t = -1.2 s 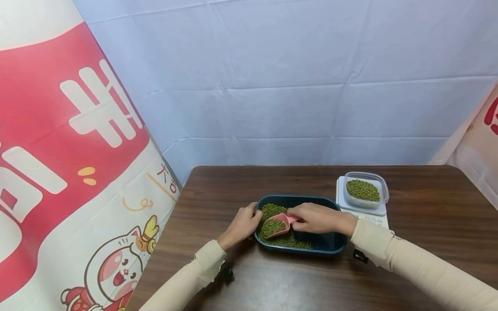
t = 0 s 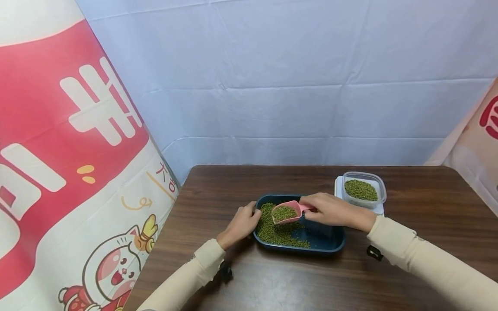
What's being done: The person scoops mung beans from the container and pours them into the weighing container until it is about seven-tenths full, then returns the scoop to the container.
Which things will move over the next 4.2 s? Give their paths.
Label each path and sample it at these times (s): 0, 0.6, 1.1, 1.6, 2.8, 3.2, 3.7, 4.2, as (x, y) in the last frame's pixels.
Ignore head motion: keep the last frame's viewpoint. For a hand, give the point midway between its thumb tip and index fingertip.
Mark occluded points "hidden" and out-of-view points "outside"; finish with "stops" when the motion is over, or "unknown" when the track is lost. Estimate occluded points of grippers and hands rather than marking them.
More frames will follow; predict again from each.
pink plastic scoop: (290, 211) (300, 207) (308, 204) (316, 201) (356, 186) (369, 183) (381, 182) (387, 184)
right hand: (311, 212) (322, 209) (330, 207) (337, 204) (374, 190) (388, 188) (400, 187) (404, 187)

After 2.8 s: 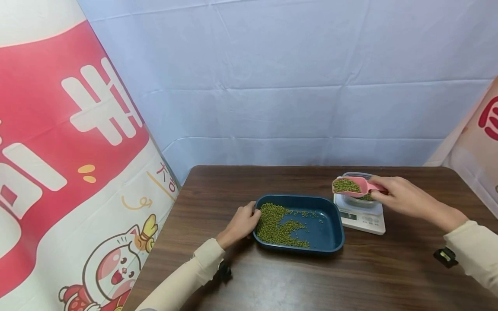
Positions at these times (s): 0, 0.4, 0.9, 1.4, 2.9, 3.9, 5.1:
pink plastic scoop: (355, 186) (368, 184) (380, 183) (386, 184) (389, 185) (389, 182) (381, 181)
right hand: (373, 190) (387, 188) (399, 188) (403, 188) (406, 187) (405, 185) (400, 185)

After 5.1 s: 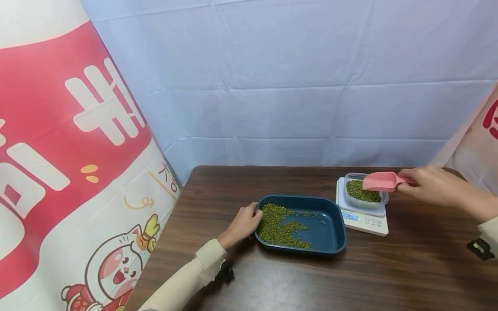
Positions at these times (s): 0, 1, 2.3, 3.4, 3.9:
pink plastic scoop: (384, 181) (360, 185) (311, 201) (287, 214) (288, 217)
right hand: (403, 186) (379, 188) (329, 201) (303, 214) (305, 219)

